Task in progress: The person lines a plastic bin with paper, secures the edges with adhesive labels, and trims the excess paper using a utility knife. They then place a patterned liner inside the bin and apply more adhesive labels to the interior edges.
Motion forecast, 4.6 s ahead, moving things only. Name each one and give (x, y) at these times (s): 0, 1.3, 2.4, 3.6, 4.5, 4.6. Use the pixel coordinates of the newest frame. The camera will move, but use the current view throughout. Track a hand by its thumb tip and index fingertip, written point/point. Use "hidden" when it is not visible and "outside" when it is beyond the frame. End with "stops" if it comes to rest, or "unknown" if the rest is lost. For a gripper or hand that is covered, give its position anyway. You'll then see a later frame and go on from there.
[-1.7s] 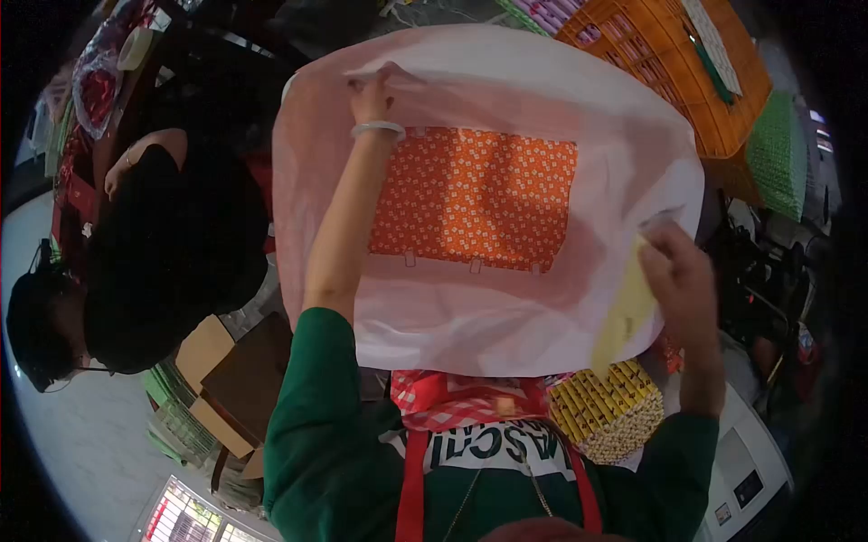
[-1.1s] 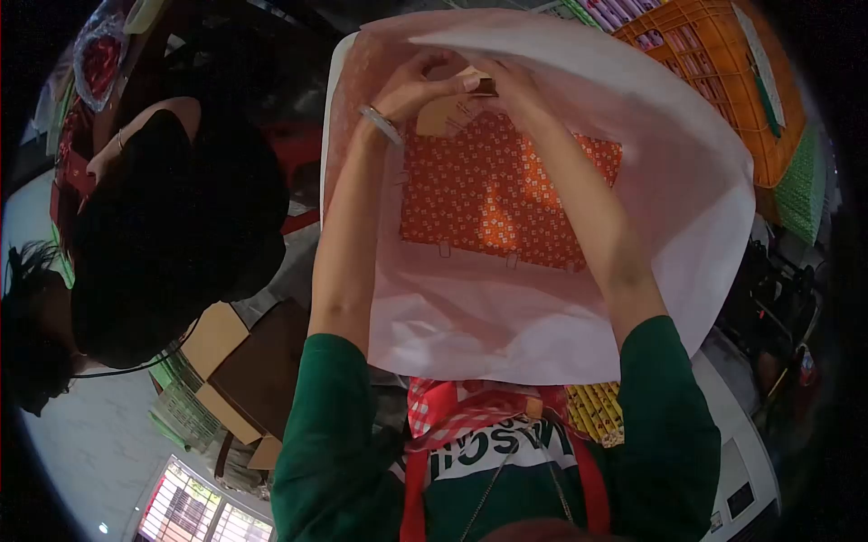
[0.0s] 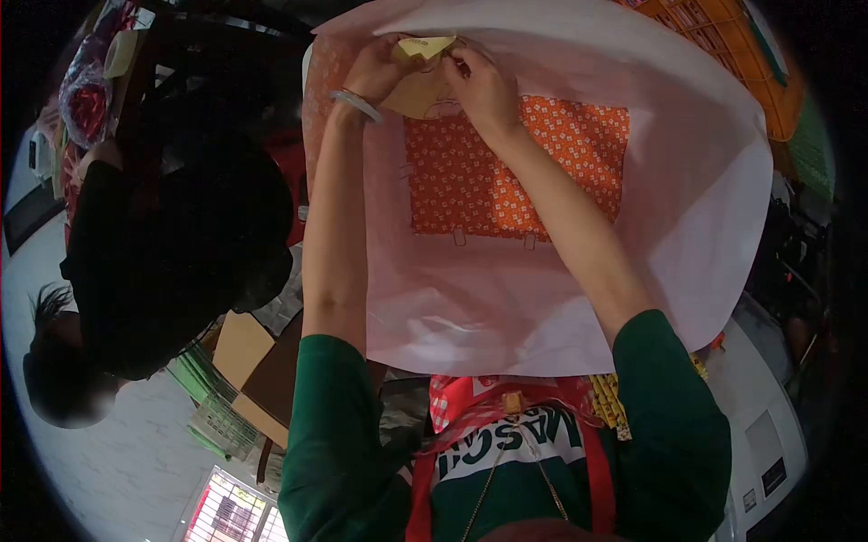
yellow-backed sheet of red-bordered labels: (422, 81) (426, 83) (452, 70) (457, 88) stops
white adhesive label with red border: hidden (452, 57) (430, 119) hidden hidden hidden
left hand: (427, 58)/(421, 44) (425, 53)/(419, 39) (442, 75)/(442, 58) (449, 94)/(443, 85) (443, 94)/(440, 90) (449, 96)/(447, 93)
right hand: (448, 59)/(455, 53) (450, 58)/(457, 54) (421, 140)/(431, 141) (442, 181)/(448, 177) (427, 181)/(430, 174) (406, 148)/(410, 142)

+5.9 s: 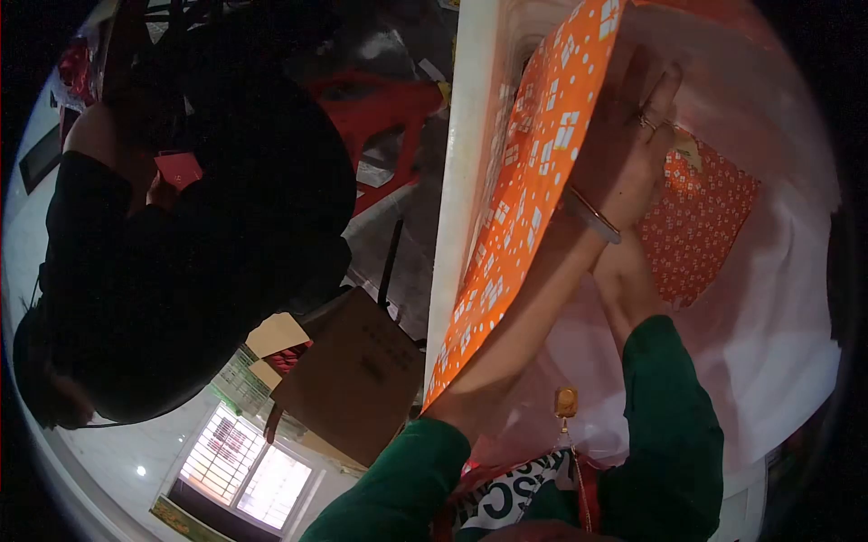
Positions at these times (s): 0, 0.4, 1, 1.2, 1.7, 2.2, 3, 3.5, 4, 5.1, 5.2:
yellow-backed sheet of red-bordered labels: (684, 152) (689, 151) (669, 176) (690, 228) (686, 243) (688, 317) (560, 263) (615, 340) (534, 146) (523, 152) (546, 154)
white adhesive label with red border: hidden hidden hidden hidden (706, 204) (720, 272) (699, 220) (687, 208) (669, 189) (567, 140) hidden
white adhesive label with red border: hidden hidden hidden (691, 263) (675, 281) hidden hidden (563, 410) (487, 251) (485, 265) (500, 279)
left hand: (645, 144)/(657, 131) (659, 154)/(678, 141) (666, 132)/(679, 111) (721, 159)/(710, 119) (693, 196)/(685, 170) (706, 282)/(704, 261) (613, 243)/(603, 228) (743, 200)/(725, 162) (726, 28)/outside unknown
right hand: (593, 221)/(595, 197) (635, 261)/(647, 236) (706, 157)/(707, 132) (691, 162)/(698, 138) (720, 204)/(720, 185) (714, 293)/(726, 278) (713, 227)/(707, 221) (688, 142)/(686, 128) (681, 204)/(679, 191) (580, 136)/(577, 126) (573, 109)/(571, 95)

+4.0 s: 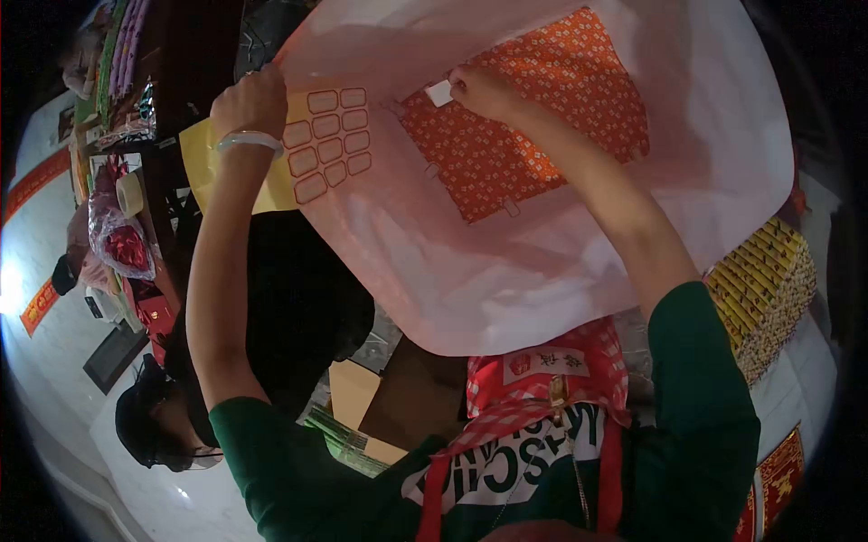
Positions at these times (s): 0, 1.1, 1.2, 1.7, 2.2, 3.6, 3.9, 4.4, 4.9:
yellow-backed sheet of red-bordered labels: (287, 152) (288, 156) (289, 151) (303, 137) (304, 140) (304, 136) (297, 140) stops
white adhesive label with red border: (439, 92) (416, 105) hidden hidden hidden hidden hidden hidden hidden
white adhesive label with red border: (311, 188) (313, 193) (312, 190) (317, 174) (317, 181) (314, 173) (310, 171) stops
left hand: (280, 75)/(265, 85) (267, 87)/(262, 75) (269, 87)/(260, 83) (268, 88)/(258, 80) (262, 92)/(249, 89) stops
right hand: (453, 89)/(452, 85) (422, 118)/(419, 115) (407, 109)/(402, 103) (420, 99)/(409, 89) (404, 104)/(399, 97) (448, 84)/(452, 82) (431, 88)/(430, 77) (426, 92)/(418, 81) (422, 100)/(418, 90)

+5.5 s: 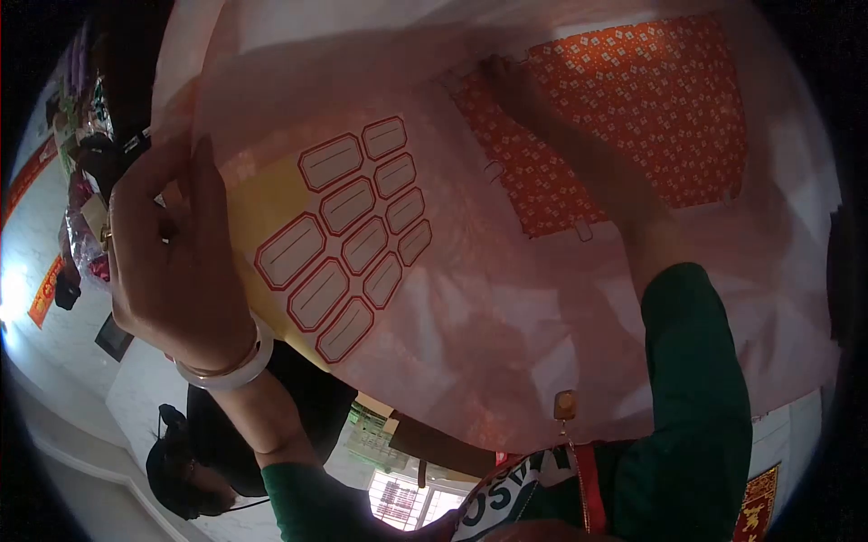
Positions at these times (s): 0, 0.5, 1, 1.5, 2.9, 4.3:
yellow-backed sheet of red-bordered labels: (301, 247) (300, 245) (305, 244) (301, 247) outside outside
white adhesive label with red border: (345, 328) (346, 330) (349, 331) (346, 330) outside hidden
left hand: (199, 153)/(179, 146) (200, 151)/(182, 146) (204, 150)/(182, 142) (202, 151)/(182, 141) outside outside
right hand: (500, 82)/(483, 58) (496, 82)/(477, 59) (493, 82)/(479, 53) (499, 86)/(476, 59) (557, 203)/(559, 174) (749, 471)/(762, 452)

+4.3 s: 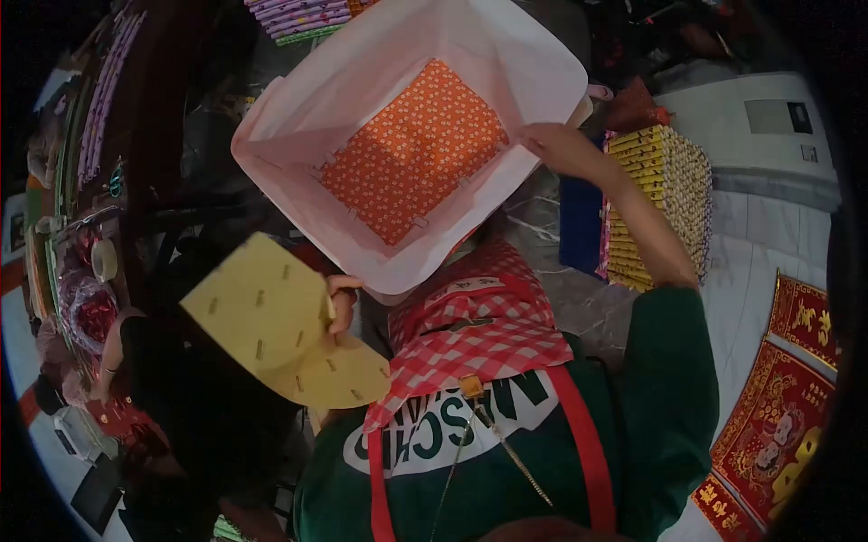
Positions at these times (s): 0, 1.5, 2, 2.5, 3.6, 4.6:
yellow-backed sheet of red-bordered labels: (285, 325) (594, 140) (585, 134) (516, 150) (349, 167) (528, 154)
left hand: (343, 430)/(365, 404) (572, 143)/(565, 136) (575, 143)/(562, 133) (463, 148)/(449, 138) (341, 154)/(335, 161) (512, 140)/(511, 147)
right hand: (527, 143)/(519, 133) (532, 131)/(531, 131) (526, 130)/(523, 126) (467, 90)/(465, 93) (445, 55)/(445, 58) (510, 117)/(501, 112)

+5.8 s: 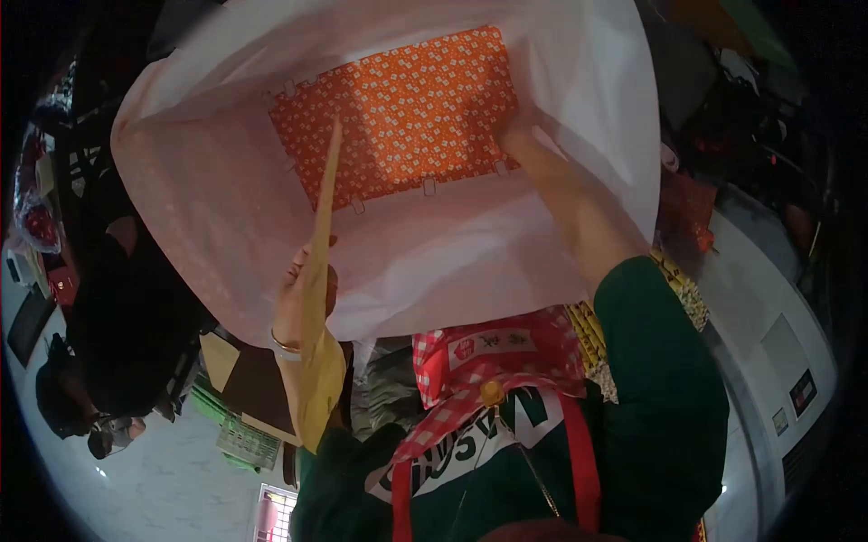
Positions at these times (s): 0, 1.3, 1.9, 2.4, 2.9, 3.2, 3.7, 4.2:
yellow-backed sheet of red-bordered labels: (319, 271) (498, 318) (513, 362) (499, 365) (461, 398) (513, 393) (605, 322) (620, 273)
white adhesive label with red border: hidden (582, 289) (547, 353) (529, 360) (701, 222) (545, 171) hidden hidden
left hand: (302, 263)/(330, 239) (470, 391)/(467, 357) (519, 381)/(509, 347) (522, 375)/(516, 352) (385, 408)/(409, 401) (507, 384)/(503, 359) (583, 325)/(573, 289) (604, 287)/(588, 258)
right hand: (492, 134)/(495, 127) (588, 320)/(568, 313) (544, 371)/(538, 376) (549, 360)/(539, 356) (740, 241)/(708, 217) (586, 171)/(576, 149) (411, 126)/(412, 122) (487, 141)/(483, 135)

